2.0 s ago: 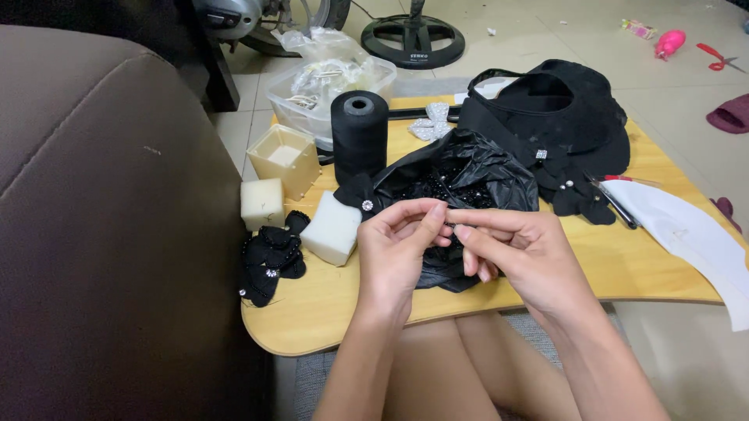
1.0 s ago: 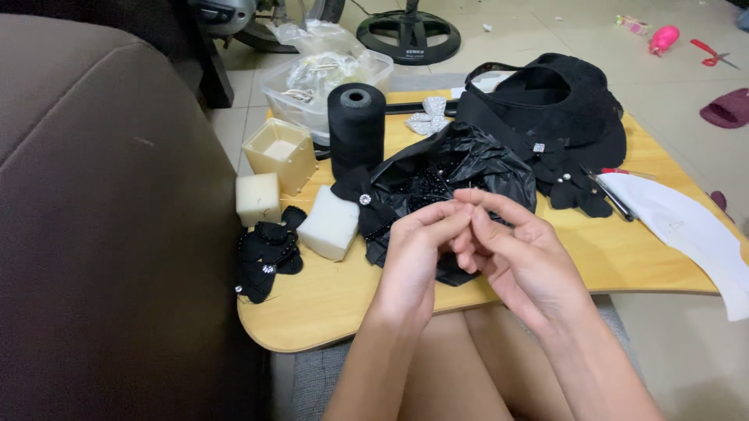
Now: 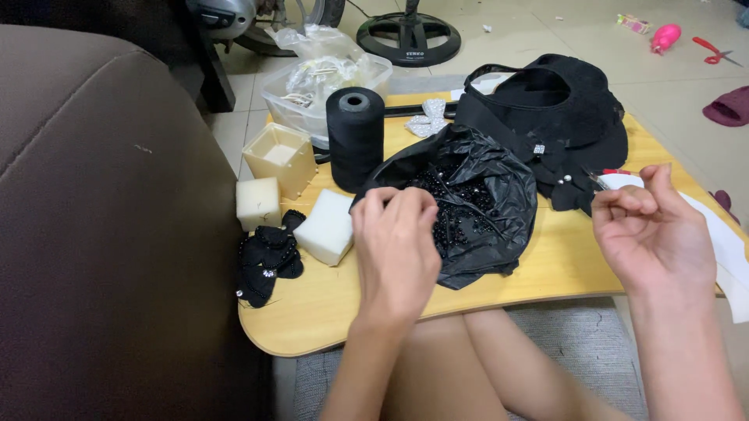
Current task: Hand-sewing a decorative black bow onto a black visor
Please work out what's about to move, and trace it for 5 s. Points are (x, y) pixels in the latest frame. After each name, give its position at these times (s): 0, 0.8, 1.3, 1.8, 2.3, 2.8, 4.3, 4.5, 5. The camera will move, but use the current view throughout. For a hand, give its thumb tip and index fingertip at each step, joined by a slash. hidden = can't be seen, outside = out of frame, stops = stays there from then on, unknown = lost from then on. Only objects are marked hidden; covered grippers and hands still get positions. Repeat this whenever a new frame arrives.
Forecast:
black fabric bow with round rhinestone center: (362, 199) hidden hidden hidden (458, 250) (446, 241) (438, 201) (449, 206) (454, 208)
sewing needle with black thread: (645, 171) (450, 215) (452, 223) (457, 223) (468, 215) (491, 202) (479, 230) stops
left hand: (430, 211)/(432, 209) (444, 223)/(446, 216) (447, 224)/(454, 224) (456, 223)/(456, 226) (452, 221)/(450, 225) (466, 242)/(461, 230) (452, 224)/(453, 219) (459, 230)/(460, 225) (460, 234)/(463, 228)
right hand: (667, 164)/(658, 170) (458, 228)/(447, 204) (453, 233)/(447, 229) (467, 233)/(452, 224) (483, 216)/(471, 206) (506, 206)/(490, 189) (492, 241)/(487, 234) (491, 245)/(485, 237) (489, 249)/(483, 239)

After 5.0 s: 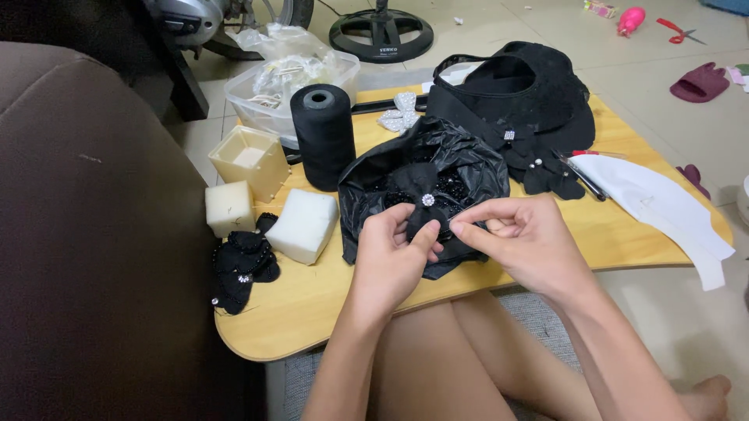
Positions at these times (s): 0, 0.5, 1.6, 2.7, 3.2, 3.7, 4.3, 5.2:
black fabric bow with round rhinestone center: (427, 200) (426, 198) (360, 185) (356, 182) (388, 189) (395, 192) (403, 196) (410, 197)
sewing needle with black thread: (448, 222) (450, 222) (518, 179) (571, 156) (448, 206) stops
left hand: (434, 225)/(437, 219) (448, 231)/(441, 222) (371, 214)/(362, 212) (367, 210)/(359, 210) (428, 204)/(413, 194) (432, 202)/(419, 196) (434, 205)/(422, 204) (441, 208)/(426, 208)
right hand: (461, 238)/(455, 229) (462, 235)/(456, 224) (528, 187)/(527, 186) (572, 158)/(574, 176) (453, 211)/(446, 211) (451, 223)/(446, 226) (452, 221)/(446, 222) (445, 217)/(442, 224)

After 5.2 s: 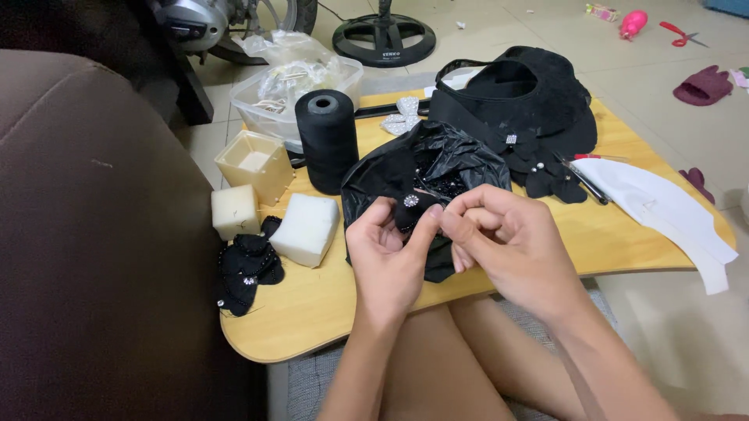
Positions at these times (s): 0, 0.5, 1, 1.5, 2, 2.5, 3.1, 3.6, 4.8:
black fabric bow with round rhinestone center: (410, 200) (399, 193) (416, 201) (393, 200) (402, 200) (405, 205) (404, 208) stops
right hand: (444, 220)/(442, 226) (450, 222)/(439, 219) (453, 222)/(439, 221) (461, 231)/(450, 230) (464, 231)/(453, 233) (464, 232)/(452, 234) stops

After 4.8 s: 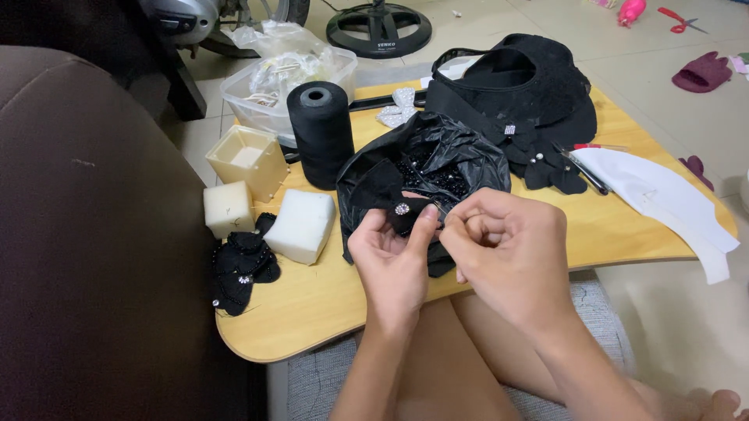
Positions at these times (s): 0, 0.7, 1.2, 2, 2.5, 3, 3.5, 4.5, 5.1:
black fabric bow with round rhinestone center: (400, 208) (399, 210) (412, 210) (420, 206) (386, 201) (366, 184) (357, 184) (372, 188) (383, 186)
sewing needle with black thread: (440, 212) (435, 209) (436, 209) (511, 167) (661, 151) (633, 151) (578, 146) (502, 171) (508, 167)
left hand: (436, 206)/(420, 204) (438, 209)/(419, 202) (445, 211)/(431, 208) (467, 226)/(450, 201) (413, 231)/(409, 212) (381, 208)/(392, 203) (359, 194)/(383, 204) (371, 205)/(393, 211) (385, 203)/(399, 198)
right hand: (455, 227)/(442, 233) (448, 223)/(434, 227) (434, 214)/(446, 230) (518, 167)/(502, 174) (656, 147)/(645, 150) (628, 148)/(626, 147) (572, 147)/(559, 163) (505, 182)/(506, 176) (515, 177)/(515, 177)

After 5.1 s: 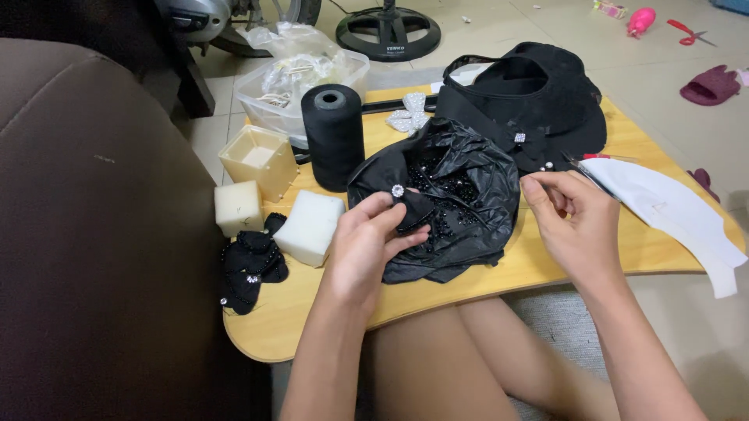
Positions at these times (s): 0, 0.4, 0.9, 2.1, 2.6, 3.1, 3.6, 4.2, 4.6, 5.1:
black fabric bow with round rhinestone center: (397, 192) (407, 194) (408, 205) (406, 206) (408, 219) (405, 212) (402, 211) (407, 211) (412, 212) (414, 217)
sewing needle with black thread: (520, 177) (535, 174) (534, 182) (548, 169) (563, 171) (604, 152) (639, 135) (637, 136) (640, 138) (648, 132)
left hand: (398, 208)/(412, 204) (398, 189)/(410, 202) (403, 210)/(380, 160) (412, 205)/(411, 220) (407, 207)/(420, 216) (418, 220)/(416, 222) (409, 225)/(409, 234) (419, 219)/(411, 222) (428, 215)/(421, 227) (426, 225)/(420, 237)
right hand: (527, 187)/(527, 187) (539, 184)/(538, 185) (539, 192)/(540, 192) (561, 178)/(550, 175) (563, 184)/(559, 181) (605, 160)/(603, 158) (636, 147)/(633, 147) (634, 147)/(628, 147) (641, 146)/(635, 148) (648, 143)/(644, 142)

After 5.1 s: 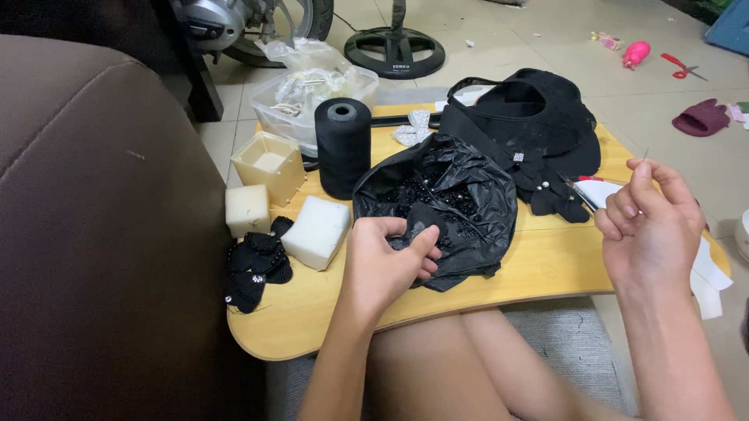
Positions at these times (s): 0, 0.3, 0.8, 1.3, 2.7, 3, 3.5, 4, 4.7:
sewing needle with black thread: (645, 154) (640, 154) (639, 155) (641, 154) (454, 219) (450, 221) (448, 224) (442, 224) (453, 221)
right hand: (645, 165)/(641, 163) (639, 165)/(634, 162) (640, 164)/(633, 163) (641, 164)/(637, 161) (466, 218)/(461, 216) (468, 220)/(462, 221) (467, 220)/(461, 225) (460, 225)/(454, 224) (472, 218)/(465, 222)

